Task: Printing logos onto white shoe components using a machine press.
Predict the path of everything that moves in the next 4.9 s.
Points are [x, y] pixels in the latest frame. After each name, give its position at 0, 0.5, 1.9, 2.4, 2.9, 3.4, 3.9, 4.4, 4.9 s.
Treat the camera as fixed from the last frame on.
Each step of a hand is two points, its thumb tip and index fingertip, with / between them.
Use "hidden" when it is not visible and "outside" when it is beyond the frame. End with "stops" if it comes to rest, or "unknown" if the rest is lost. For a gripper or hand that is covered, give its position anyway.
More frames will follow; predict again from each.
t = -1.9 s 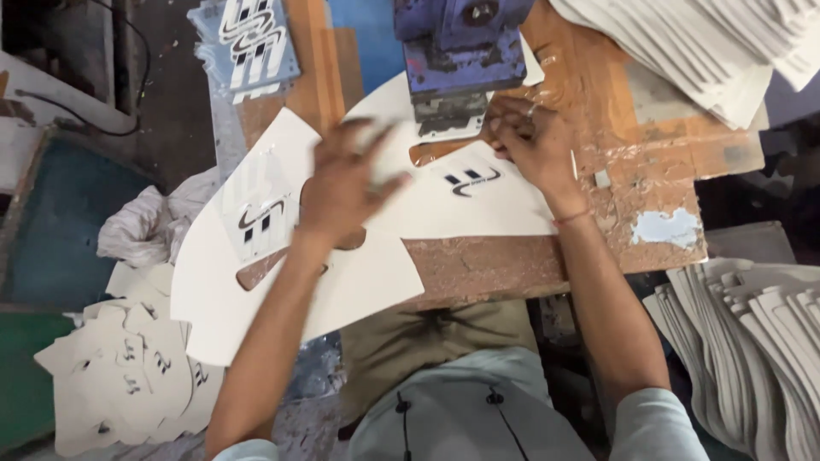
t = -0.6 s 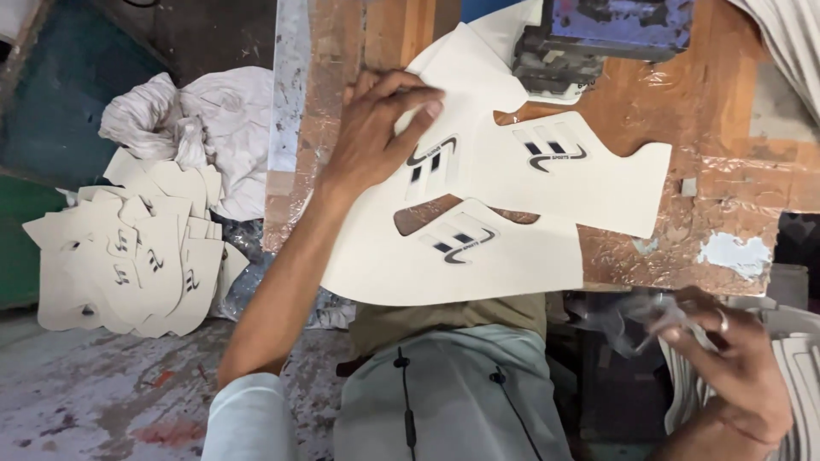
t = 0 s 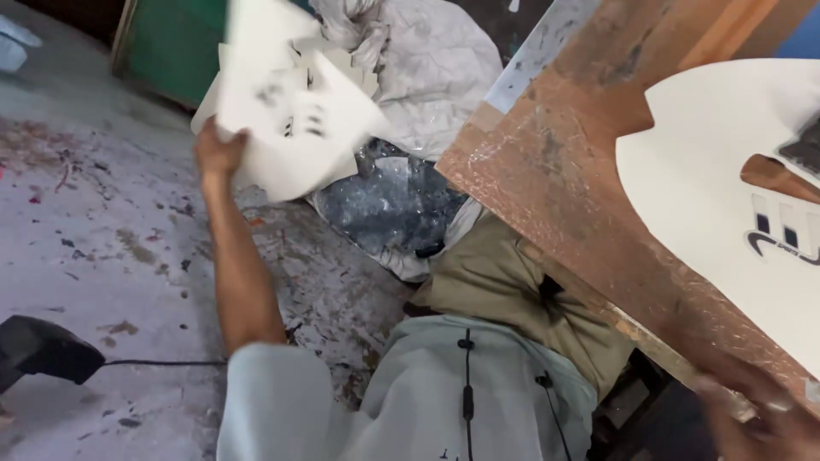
white shoe upper with logos: [288, 105] [369, 160] stops
white shoe upper with logos: [717, 192] [717, 192] [679, 156] [488, 179] [485, 167] [467, 158] stops
white shoe upper with logos: hidden hidden hidden hidden hidden [589, 210] [630, 176] [615, 156] [608, 164]
left hand: [258, 132]/[235, 113] outside [749, 49]/[743, 23] [493, 107]/[472, 90] [591, 157]/[595, 86] [649, 135]/[650, 113] [669, 164]/[699, 60] [680, 129]/[682, 34] [645, 180]/[671, 132]
right hand: [704, 381]/[714, 360] [804, 355]/[797, 347] outside unknown

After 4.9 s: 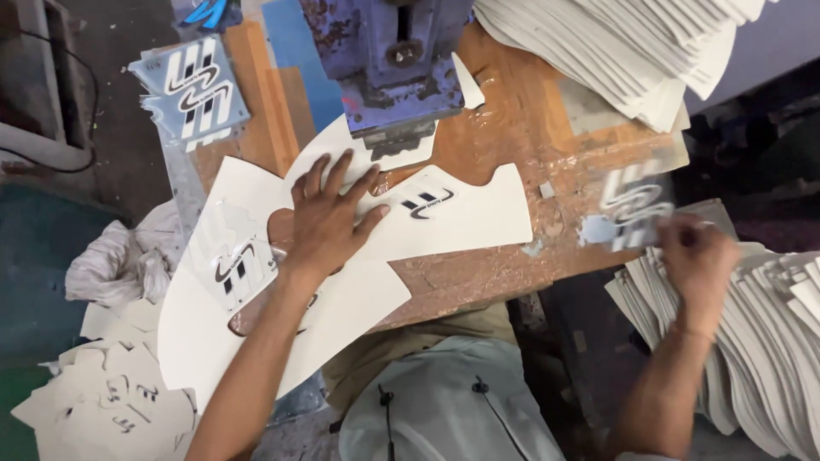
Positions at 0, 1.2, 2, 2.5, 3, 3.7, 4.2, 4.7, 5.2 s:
white shoe upper with logos: [384, 199] [395, 183] stops
striped logo transfer sheet: [635, 205] [409, 205] [406, 152] [396, 156] [399, 153] hidden hidden hidden hidden
bundle of white shoe uppers: [762, 352] [762, 352] [762, 352] [762, 352] [762, 352] [762, 352] [762, 352] [791, 389] [788, 396]
left hand: [386, 213]/[375, 172] [383, 222]/[375, 171] [365, 195]/[351, 147] [366, 194]/[368, 156] [368, 195]/[370, 155] [394, 209]/[387, 164] [646, 310]/[654, 260] outside outside
right hand: [652, 222]/[663, 227] [463, 217]/[453, 191] [437, 144]/[439, 140] [435, 149]/[440, 130] [436, 149]/[440, 132] [514, 198]/[515, 183] outside outside outside

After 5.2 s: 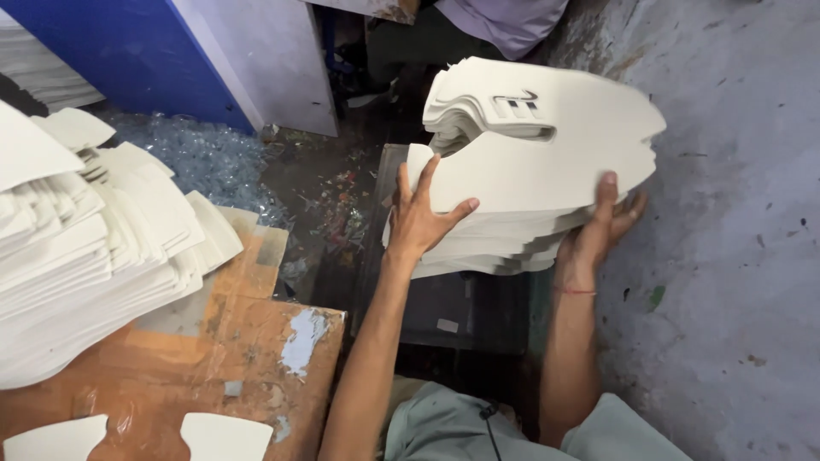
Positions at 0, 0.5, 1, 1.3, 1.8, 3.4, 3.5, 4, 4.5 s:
bundle of white shoe uppers: [538, 154] [515, 156] outside outside outside outside outside outside outside
left hand: [476, 209]/[433, 155] [477, 213]/[445, 162] [296, 403]/[93, 255] outside outside outside outside outside outside
right hand: [603, 181]/[636, 182] [563, 158]/[576, 160] unknown

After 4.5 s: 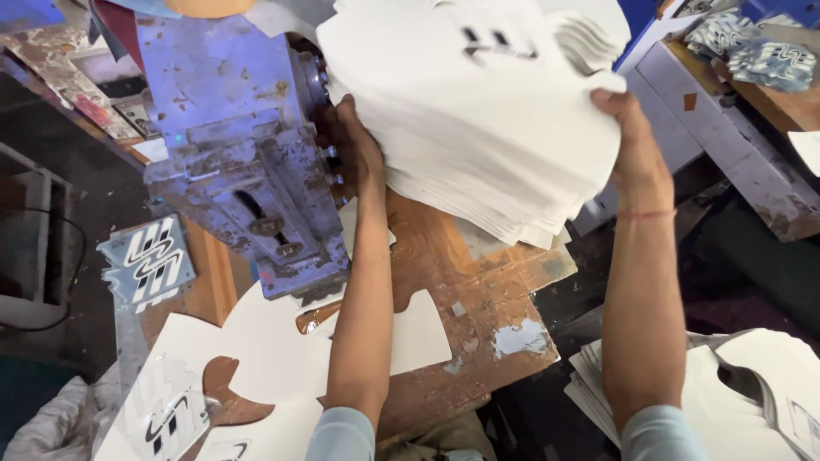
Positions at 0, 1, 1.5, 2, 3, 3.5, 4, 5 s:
bundle of white shoe uppers: [474, 96] [579, 120] stops
bundle of white shoe uppers: [743, 391] [743, 391] outside outside outside [584, 356] [575, 255] outside
left hand: [343, 101]/[337, 101] [471, 136]/[431, 68] unknown
right hand: [597, 99]/[581, 82] [697, 341]/[726, 329] outside outside [801, 411]/outside [659, 384]/[653, 288] [614, 304]/[634, 232] outside

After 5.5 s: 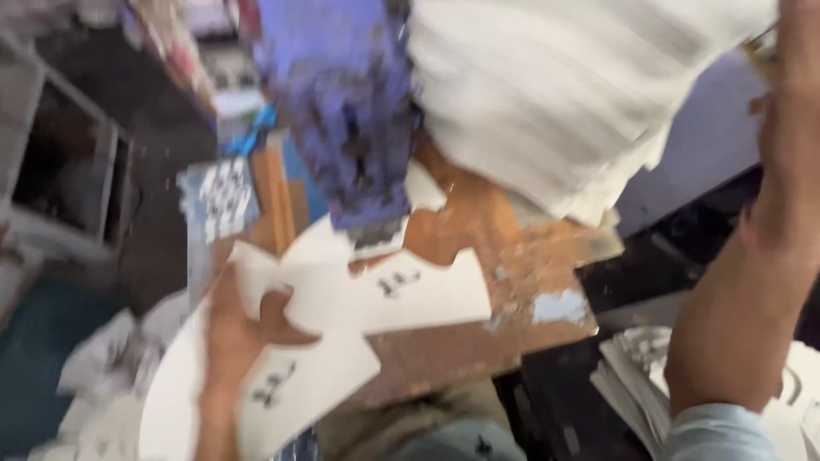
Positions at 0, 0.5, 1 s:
white shoe upper with logos: [243, 378] [278, 369] [294, 360]
clear plastic backing film: [236, 334] [221, 359] [246, 337]
left hand: [295, 293]/[258, 257] [232, 347]/[222, 309] [273, 286]/[296, 280]
right hand: [759, 48]/[737, 60] [367, 341]/[362, 310] [311, 313]/[317, 304]

